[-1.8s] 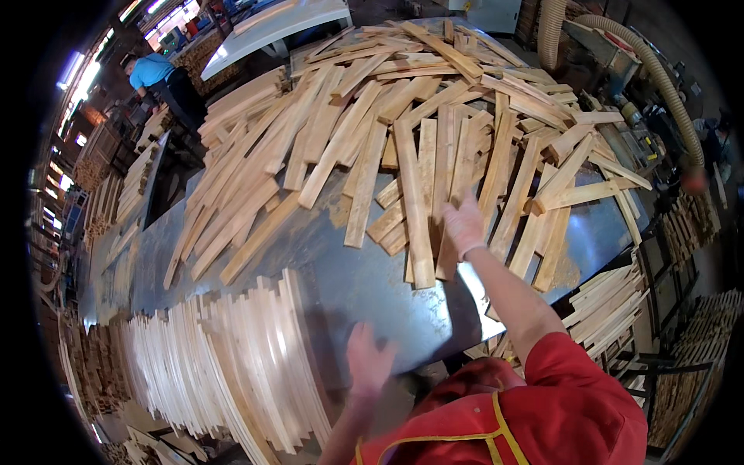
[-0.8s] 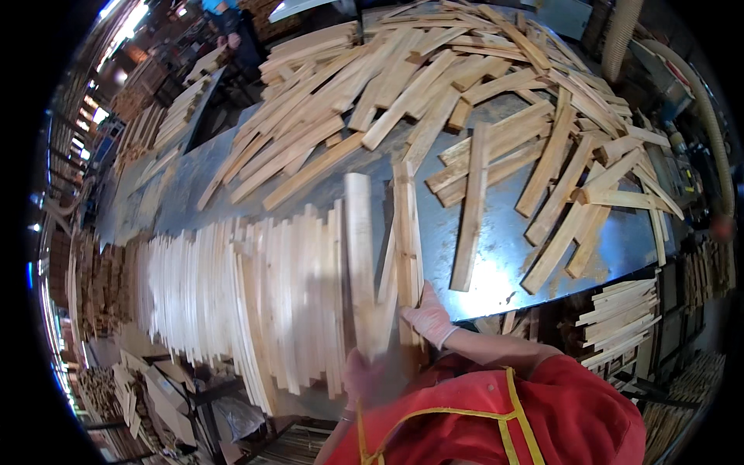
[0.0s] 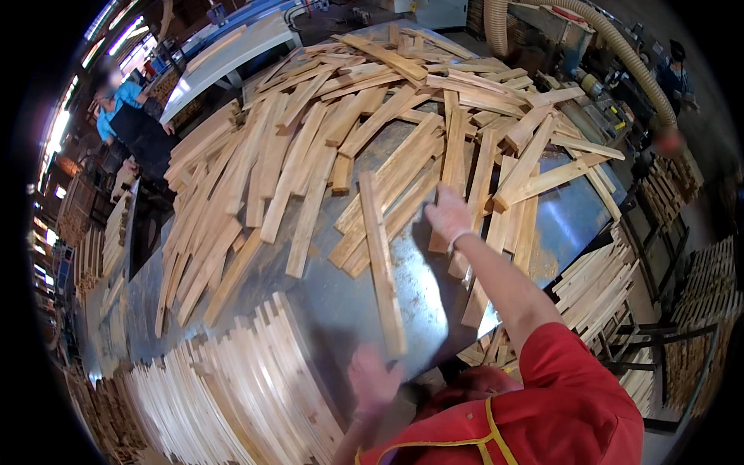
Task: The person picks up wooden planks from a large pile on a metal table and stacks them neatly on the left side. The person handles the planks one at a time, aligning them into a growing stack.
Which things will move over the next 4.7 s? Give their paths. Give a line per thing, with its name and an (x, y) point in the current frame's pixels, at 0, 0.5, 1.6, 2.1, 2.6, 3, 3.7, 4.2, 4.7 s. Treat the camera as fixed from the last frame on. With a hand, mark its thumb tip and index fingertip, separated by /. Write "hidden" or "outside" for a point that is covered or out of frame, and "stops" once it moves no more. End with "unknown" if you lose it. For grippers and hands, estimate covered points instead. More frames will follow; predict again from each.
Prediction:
wooden plank: (451, 180) (412, 247) hidden hidden hidden hidden hidden hidden hidden
wooden plank: (478, 200) (478, 200) (452, 232) (392, 315) hidden hidden hidden hidden hidden
wooden plank: (493, 246) (493, 246) (493, 246) (458, 292) (358, 359) hidden hidden hidden hidden
bundle of aligned planks: hidden hidden hidden hidden (318, 395) (329, 381) (313, 380) (326, 378) (323, 373)
left hand: (400, 368)/(374, 346) (408, 349)/(399, 326) (398, 419)/(377, 396) (402, 389)/(381, 368) (343, 453)/(328, 449) (355, 454)/(354, 450) (342, 372)/(319, 364) (248, 435)/(227, 430) (313, 373)/(305, 380)
right hand: (424, 211)/(430, 197) (413, 270)/(420, 240) (430, 302)/(434, 278) (448, 297)/(454, 265) (346, 358)/(339, 336) (344, 350)/(349, 324) (329, 306)/(326, 292) (362, 377)/(353, 351) (342, 357)/(341, 339)

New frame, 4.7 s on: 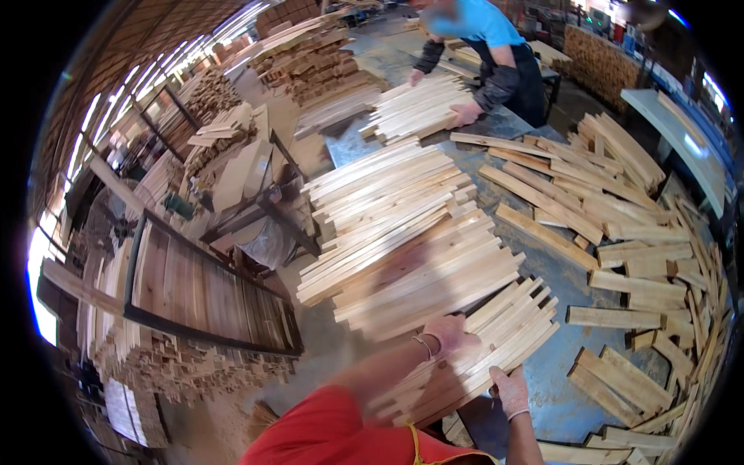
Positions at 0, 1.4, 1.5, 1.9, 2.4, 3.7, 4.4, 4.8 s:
bundle of aligned planks: (471, 349) (468, 348) (468, 348) (473, 337) (472, 325) hidden hidden hidden
wooden plank: hidden hidden hidden hidden hidden (480, 328) (436, 361) (405, 342)
left hand: (476, 342)/(458, 326) (399, 326)/(412, 311) (381, 329)/(394, 309) (410, 338)/(418, 317) (456, 382)/(470, 374) (353, 359)/(364, 338) (342, 338)/(341, 332) (360, 347)/(364, 337)
right hand: (492, 370)/(504, 362) (460, 427)/(487, 408) (465, 435)/(492, 418) (460, 369)/(480, 363) (481, 352)/(480, 367) (509, 304)/(520, 300) (464, 286)/(481, 265) (450, 291)/(466, 270)

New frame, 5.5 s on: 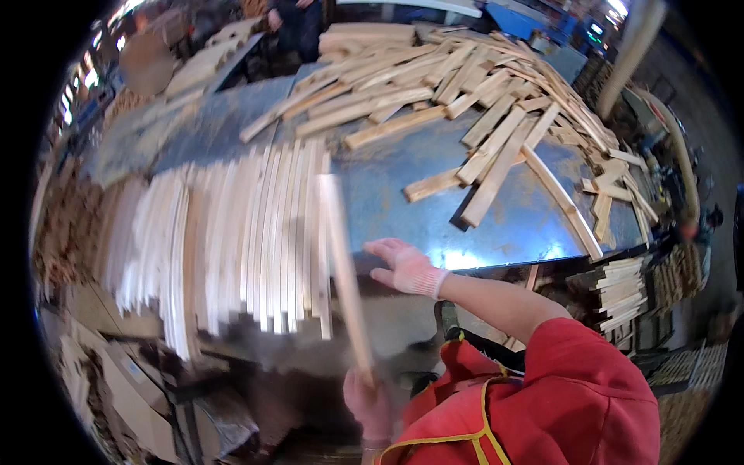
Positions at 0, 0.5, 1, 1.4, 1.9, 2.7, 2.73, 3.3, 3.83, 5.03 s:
wooden plank: (498, 172) (500, 167) (425, 187) hidden hidden hidden hidden hidden hidden hidden
wooden plank: (491, 145) (491, 145) (487, 149) (425, 197) (324, 223) hidden hidden hidden hidden hidden
wooden plank: hidden hidden hidden (505, 151) (490, 163) (481, 157) (487, 156) (417, 202) hidden hidden
wooden plank: (563, 200) (563, 200) (563, 200) (563, 200) (563, 200) (533, 202) (532, 207) (420, 215) hidden hidden
wooden plank: hidden hidden hidden hidden (582, 170) (582, 170) (582, 170) (582, 170) (555, 179) (429, 189)
wooden plank: hidden hidden hidden hidden hidden hidden hidden (586, 163) (589, 157) (566, 180)
left hand: (378, 385)/(363, 374) (331, 306)/(307, 284) (397, 265)/(386, 240) (381, 252)/(361, 241) (337, 278)/(323, 245) (431, 203)/(428, 173) (438, 206)/(432, 180) (418, 251)/(393, 229) (407, 263)/(400, 223) (415, 253)/(406, 241)
right hand: (376, 273)/(372, 247) (474, 196)/(473, 190) (489, 140)/(502, 134) (430, 198)/(440, 185) (460, 197)/(464, 193) (532, 194)/(526, 202) (529, 194)/(523, 202) (437, 232)/(432, 227) (561, 181)/(578, 189) (543, 202)/(536, 200)

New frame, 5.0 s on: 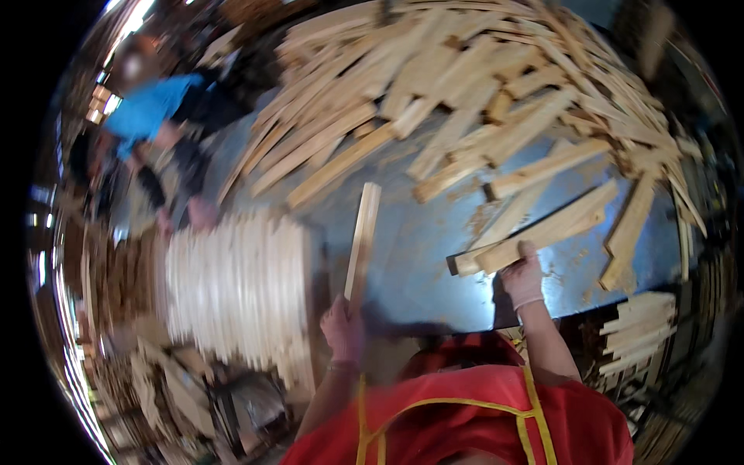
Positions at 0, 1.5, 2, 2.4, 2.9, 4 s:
wooden plank: hidden (546, 173) (458, 265) (363, 286) (334, 300) hidden
wooden plank: hidden hidden hidden (526, 204) (478, 241) (361, 282)
left hand: (354, 309)/(346, 297) (353, 313)/(331, 292) (412, 334)/(397, 301) (356, 354)/(346, 332) (391, 347)/(379, 328) (347, 398)/(347, 385)
right hand: (525, 239)/(520, 232) (533, 190)/(519, 172) (444, 284)/(441, 261) (514, 240)/(499, 214) (485, 257)/(464, 231) (470, 228)/(488, 204)

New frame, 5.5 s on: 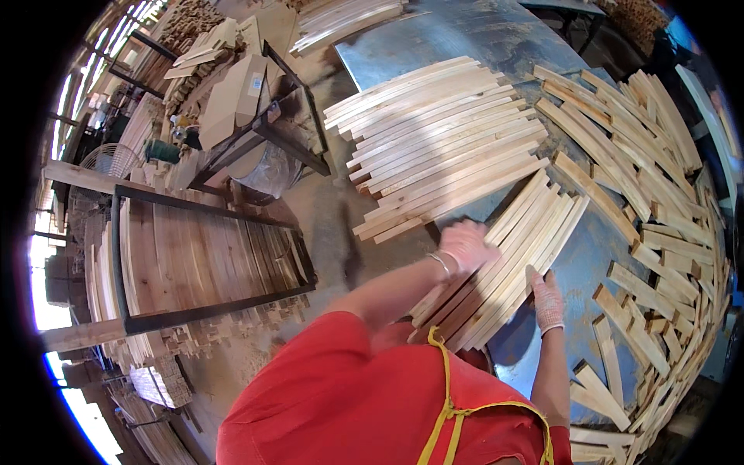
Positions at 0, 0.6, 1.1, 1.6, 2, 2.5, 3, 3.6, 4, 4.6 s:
bundle of aligned planks: (506, 265) (668, 225) (493, 242) (481, 233) (481, 233) hidden hidden hidden hidden hidden
wooden plank: hidden hidden hidden (438, 150) (456, 99) (525, 435) outside hidden hidden hidden
wooden plank: hidden hidden hidden hidden hidden hidden hidden (597, 369) (538, 385) (505, 269)
wooden plank: hidden hidden hidden hidden hidden (583, 437) (583, 437) (583, 437) (556, 428) (513, 321)
wooden plank: hidden hidden hidden hidden hidden hidden hidden hidden (561, 353) (556, 327)
left hand: (492, 249)/(475, 234) (603, 225)/(604, 165) (457, 214)/(468, 206) (355, 178)/(363, 192) (371, 92)/(378, 84) (580, 402)/(607, 378) (573, 362)/(608, 350) (550, 395)/(582, 375) (476, 388)/(511, 362) (438, 354)/(445, 346)
right hand: (531, 272)/(540, 271) (643, 272)/(661, 264) (510, 290)/(524, 273) (473, 331)/(490, 321) (454, 348)/(472, 337) (475, 460)/(496, 447) outside outside (523, 432)/(531, 431) (538, 400)/(550, 403)

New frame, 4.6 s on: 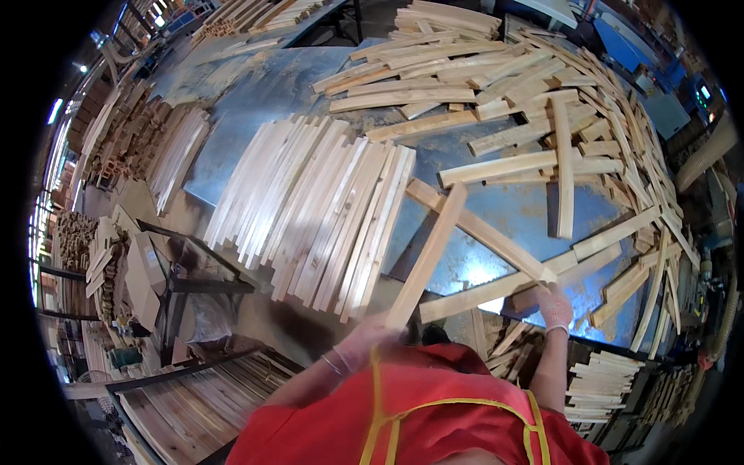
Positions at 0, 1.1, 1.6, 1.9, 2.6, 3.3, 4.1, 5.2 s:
wooden plank: (482, 232) (403, 231) hidden hidden hidden hidden hidden hidden
yellowish wooden plank: hidden (357, 214) (293, 188) (246, 164) stops
wooden plank: hidden hidden hidden hidden (525, 169) (339, 201) (293, 189) hidden
pair of wooden planks: hidden hidden hidden hidden hidden (435, 148) (401, 140) (408, 203)
wooden plank: hidden hidden hidden hidden hidden hidden (475, 147) (532, 179)
left hand: (400, 331)/(405, 323) (312, 294)/(329, 295) (306, 261)/(305, 250) (315, 242)/(308, 222) (353, 252)/(357, 221) (343, 225)/(335, 225) (360, 225)/(350, 193) (375, 242)/(371, 208)
right hand: (533, 292)/(548, 283) (396, 240)/(411, 231) (376, 235)/(388, 243) (322, 220)/(334, 232) (506, 218)/(534, 210) (437, 195)/(445, 175) (401, 175)/(425, 157) (536, 178)/(554, 172)

